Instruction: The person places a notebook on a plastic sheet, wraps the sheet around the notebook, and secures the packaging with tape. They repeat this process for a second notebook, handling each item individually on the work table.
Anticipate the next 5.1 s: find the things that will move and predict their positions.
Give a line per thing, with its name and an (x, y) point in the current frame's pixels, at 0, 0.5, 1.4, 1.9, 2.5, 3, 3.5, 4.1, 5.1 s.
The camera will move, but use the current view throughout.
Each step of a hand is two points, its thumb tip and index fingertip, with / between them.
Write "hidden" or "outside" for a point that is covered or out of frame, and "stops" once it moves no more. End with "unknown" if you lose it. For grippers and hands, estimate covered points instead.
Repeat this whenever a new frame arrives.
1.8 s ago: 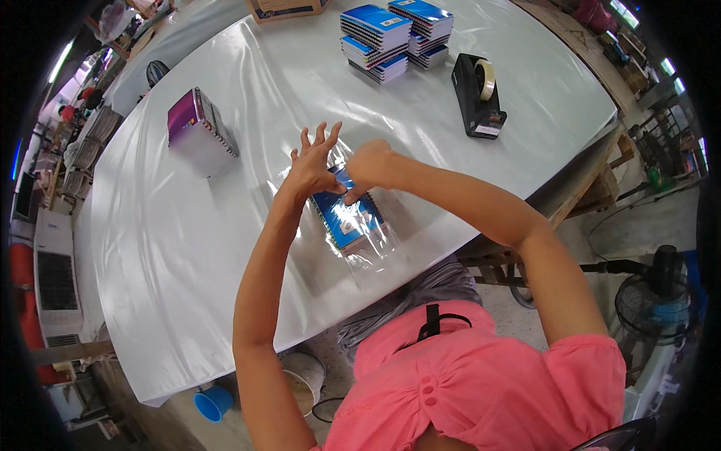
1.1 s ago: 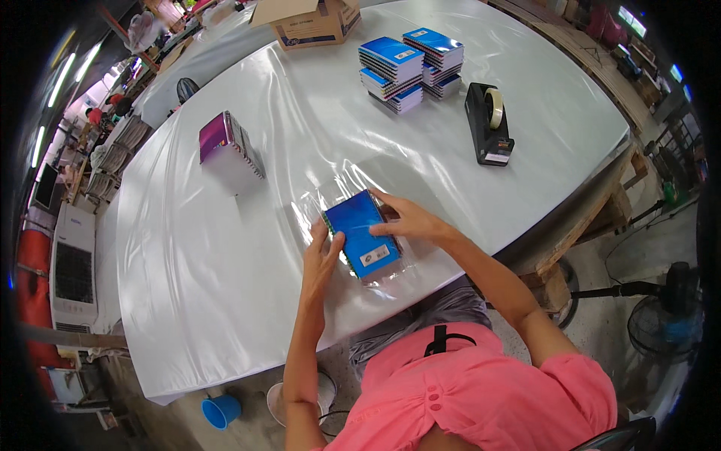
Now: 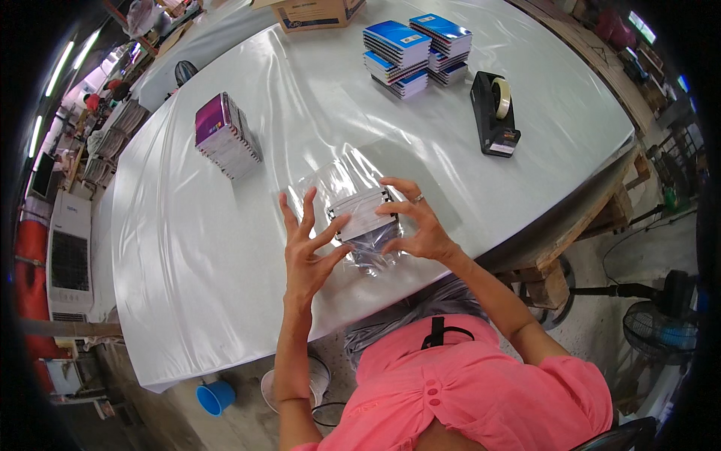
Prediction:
piece of clear tape: hidden hidden hidden hidden (514, 120) (506, 145) (392, 216) (379, 236) hidden
left hand: (351, 250)/(343, 217) (354, 235)/(351, 213) (351, 217)/(357, 196) (355, 257)/(360, 197) (350, 243)/(363, 206) (345, 243)/(362, 205) (349, 244)/(363, 206) (368, 232)/(365, 178) (239, 226)/(218, 210)
right hand: (382, 250)/(380, 213) (373, 229)/(374, 220) (367, 210)/(359, 191) (377, 218)/(362, 203) (515, 111)/(521, 114) (506, 141)/(503, 140) (397, 209)/(396, 222) (376, 238)/(378, 250) (374, 247)/(332, 203)

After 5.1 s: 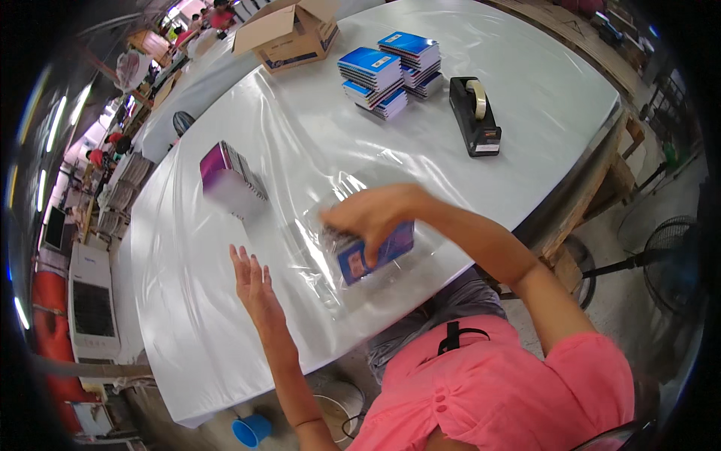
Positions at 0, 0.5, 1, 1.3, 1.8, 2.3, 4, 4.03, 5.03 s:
left hand: (253, 259)/(232, 247) (329, 232)/(277, 207) (322, 216)/(308, 186) (285, 224)/(268, 202) (347, 270)/(341, 246) (358, 265)/(362, 235) (358, 239)/(362, 218) (357, 239)/(362, 220) (362, 266)/(368, 226)
right hand: (379, 263)/(335, 228) (391, 257)/(368, 198) (386, 233)/(393, 228) (355, 262)/(349, 245) (362, 253)/(361, 251) (414, 228)/(409, 209) (374, 228)/(372, 214) (374, 229)/(370, 214) (396, 251)/(377, 238)

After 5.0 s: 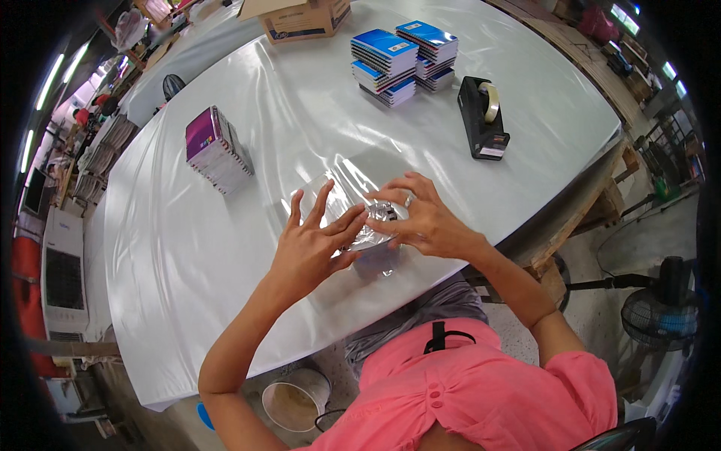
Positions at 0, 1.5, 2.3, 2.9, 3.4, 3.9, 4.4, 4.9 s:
plastic-wrapped stack of spiral notebooks: (375, 232) (382, 234) (374, 235) (377, 234) (372, 234) (366, 225) (214, 116) (192, 127)
piece of clear tape: hidden (505, 168) (381, 244) (378, 239) hidden hidden hidden hidden
left hand: (354, 257)/(366, 216) (353, 252)/(371, 217) (354, 253)/(368, 220) (355, 252)/(371, 217) (373, 210)/(363, 206) (376, 248)/(366, 181) (222, 146)/(221, 97) (200, 144)/(190, 102)
right hand: (392, 246)/(374, 230) (507, 167)/(509, 168) (385, 246)/(389, 259) (381, 241)/(392, 260) (381, 241)/(386, 247) (381, 255)/(391, 253) (412, 250)/(412, 244) (412, 251)/(411, 248)

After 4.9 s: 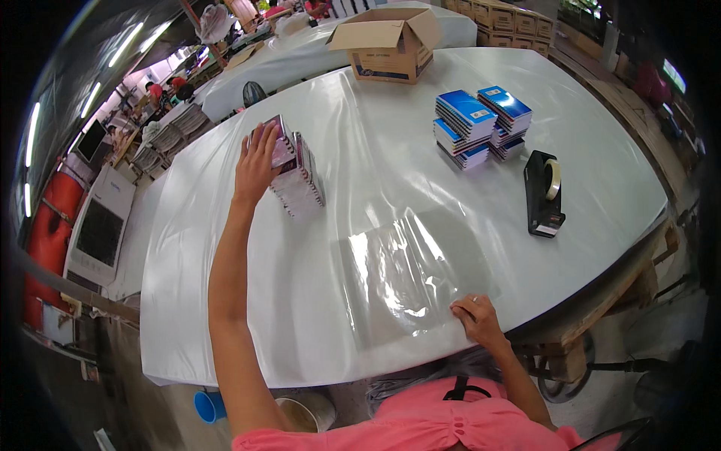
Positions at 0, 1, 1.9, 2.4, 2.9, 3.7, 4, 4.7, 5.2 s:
stack of blue spiral notebooks: (466, 113) (466, 113) (469, 112) (442, 269) (432, 305) (433, 309) (430, 309) (414, 277) (427, 287)
left hand: (277, 167)/(276, 125) (372, 277)/(366, 253) (355, 264)/(325, 241) (367, 292)/(328, 245) (423, 328)/(376, 252) (419, 330)/(396, 271) (413, 329)/(391, 277) (386, 254)/(385, 254) (354, 284)/(324, 264)
right hand: (455, 311)/(455, 309) (488, 283)/(490, 273) (470, 112)/(479, 121) (430, 270)/(423, 240) (422, 329)/(421, 275) (429, 325)/(433, 275) (428, 327)/(432, 275) (402, 259)/(411, 255) (468, 255)/(485, 248)

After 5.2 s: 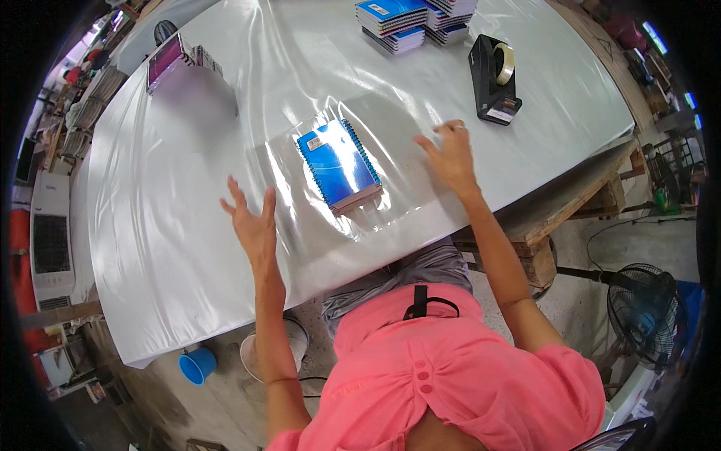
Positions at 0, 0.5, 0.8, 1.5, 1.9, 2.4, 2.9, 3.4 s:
left hand: (279, 190)/(244, 176) (289, 229)/(247, 192) (296, 239)/(268, 205) (332, 231)/(313, 204) (322, 205)/(302, 182) (294, 225)/(272, 196) (294, 225)/(271, 195) (303, 206)/(281, 176)
right hand: (409, 141)/(429, 134) (429, 176)/(443, 177) (431, 192)/(443, 175) (397, 208)/(395, 187) (401, 194)/(411, 170) (429, 172)/(445, 165) (433, 172)/(440, 165) (383, 183)/(386, 172)

